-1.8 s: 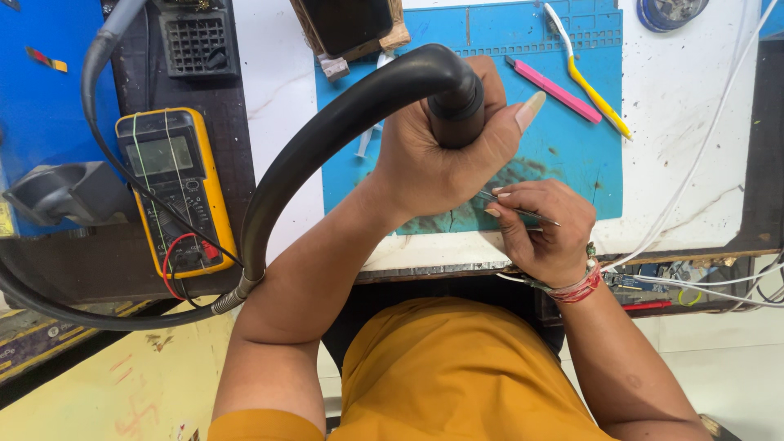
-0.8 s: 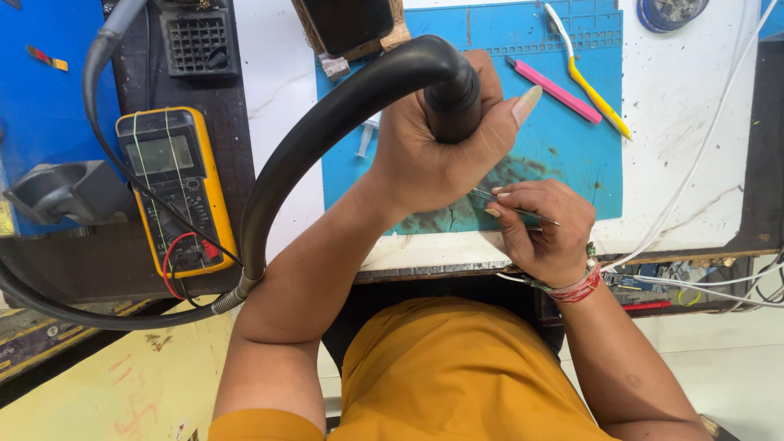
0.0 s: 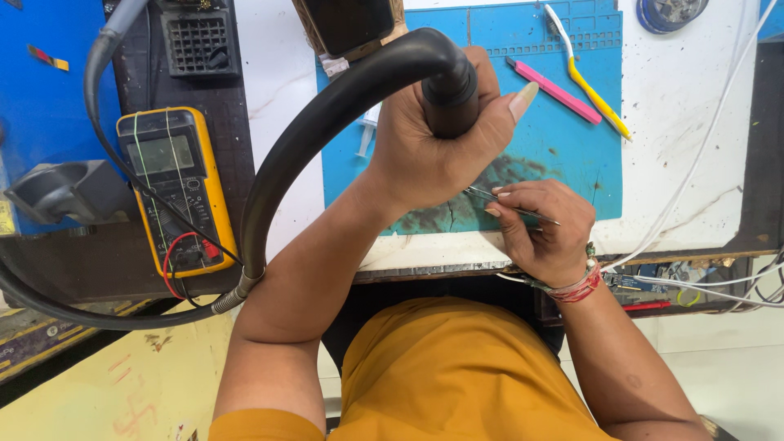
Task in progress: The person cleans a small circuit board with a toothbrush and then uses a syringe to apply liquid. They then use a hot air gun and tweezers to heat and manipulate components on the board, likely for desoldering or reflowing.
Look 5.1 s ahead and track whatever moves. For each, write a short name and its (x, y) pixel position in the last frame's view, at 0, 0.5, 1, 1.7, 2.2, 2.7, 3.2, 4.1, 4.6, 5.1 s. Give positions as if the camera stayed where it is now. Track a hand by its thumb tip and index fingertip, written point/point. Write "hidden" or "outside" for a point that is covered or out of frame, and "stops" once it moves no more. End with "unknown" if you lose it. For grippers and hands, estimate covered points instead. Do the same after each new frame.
black hot air gun with hose: (451, 108) (458, 116) (463, 121) (458, 117) (457, 116) (454, 112) (456, 111) stops

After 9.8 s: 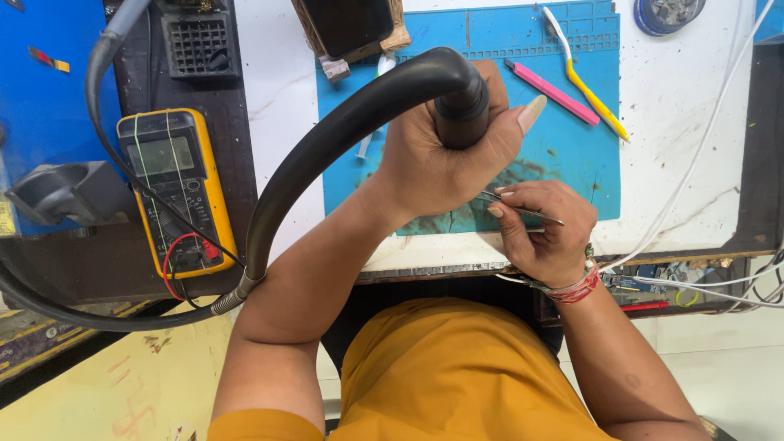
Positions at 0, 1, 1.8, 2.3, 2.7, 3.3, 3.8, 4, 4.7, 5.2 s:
curved metal tweezers: (519, 208) (520, 212) (515, 210) (513, 210) (513, 210) (560, 200) (635, 141) (602, 170) (577, 209) (469, 317)
right hand: (491, 202)/(510, 198) (491, 203)/(509, 202) (488, 203)/(506, 201) (487, 203)/(505, 201) (488, 204)/(505, 201) (549, 182)/(567, 181) (672, 138)/(644, 137) (594, 176)/(609, 170) (559, 217)/(576, 206) (452, 343)/(446, 326)

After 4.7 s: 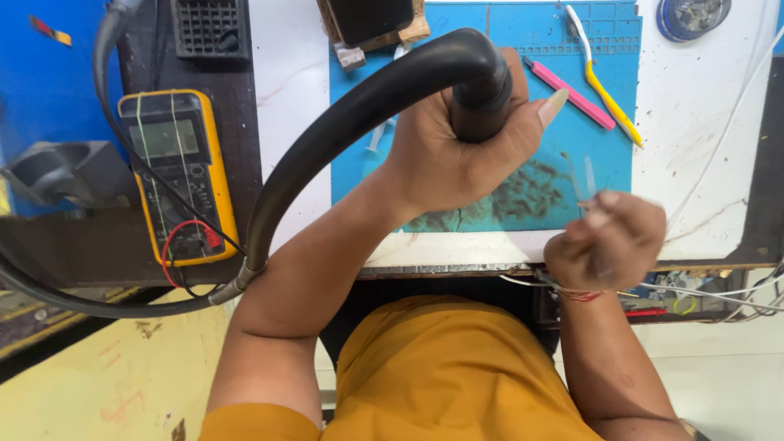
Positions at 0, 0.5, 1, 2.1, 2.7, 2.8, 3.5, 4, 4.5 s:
curved metal tweezers: (590, 211) (475, 315) (434, 330) (429, 324) (545, 206) (536, 209) (546, 198) (536, 207) (530, 206)
right hand: (572, 218)/(589, 208) (457, 341)/(452, 324) (441, 331)/(422, 337) (431, 337)/(423, 327) (540, 214)/(547, 197) (530, 214)/(538, 199) (531, 199)/(543, 183) (519, 201)/(533, 197) (511, 199)/(524, 197)

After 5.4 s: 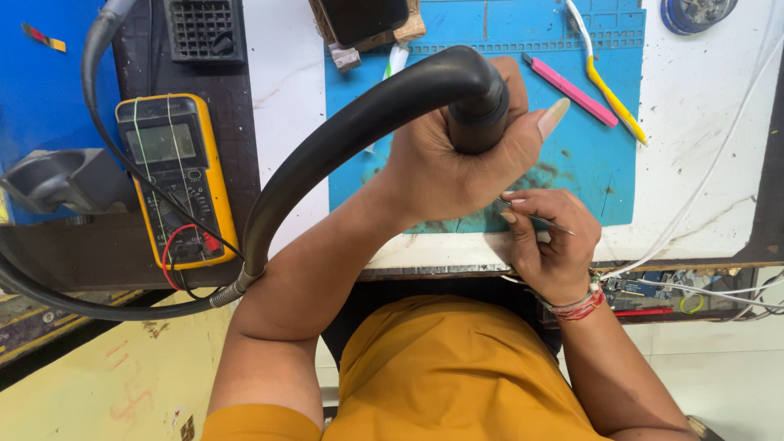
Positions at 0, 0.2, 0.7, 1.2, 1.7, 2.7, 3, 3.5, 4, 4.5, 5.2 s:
black hot air gun with hose: (478, 126) (480, 128) (481, 128) (480, 127) (482, 129) (480, 128) (480, 126) (481, 129) (481, 131) (486, 136) (489, 141)
left hand: (547, 123)/(502, 146) (548, 125)/(506, 146) (548, 125)/(506, 146) (548, 125)/(506, 146) (549, 126)/(508, 147) (550, 126)/(506, 148) (549, 125)/(507, 146) (552, 126)/(506, 149) (550, 129)/(511, 149) (555, 133)/(514, 150) (562, 137)/(513, 156)

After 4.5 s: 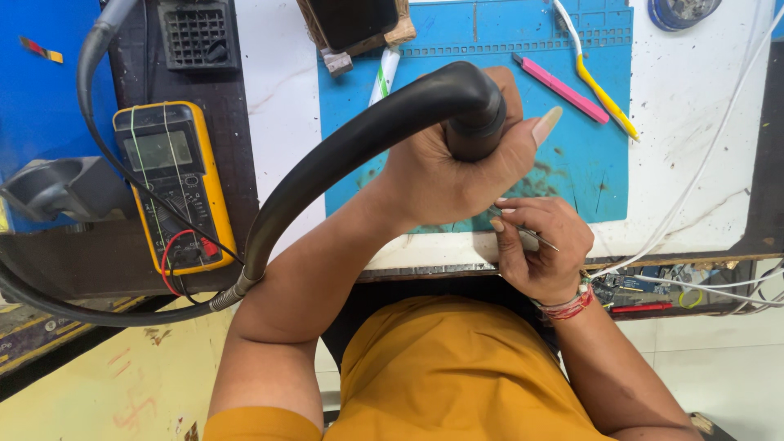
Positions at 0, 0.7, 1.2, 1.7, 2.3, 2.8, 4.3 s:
black hot air gun with hose: (474, 136) (477, 141) (458, 125) (426, 117) (402, 115) (410, 118) (420, 123)
left hand: (541, 132)/(502, 149) (548, 135)/(501, 155) (531, 121)/(485, 151) (506, 110)/(471, 136) (462, 93)/(439, 119) (473, 99)/(451, 123) (482, 108)/(460, 132)

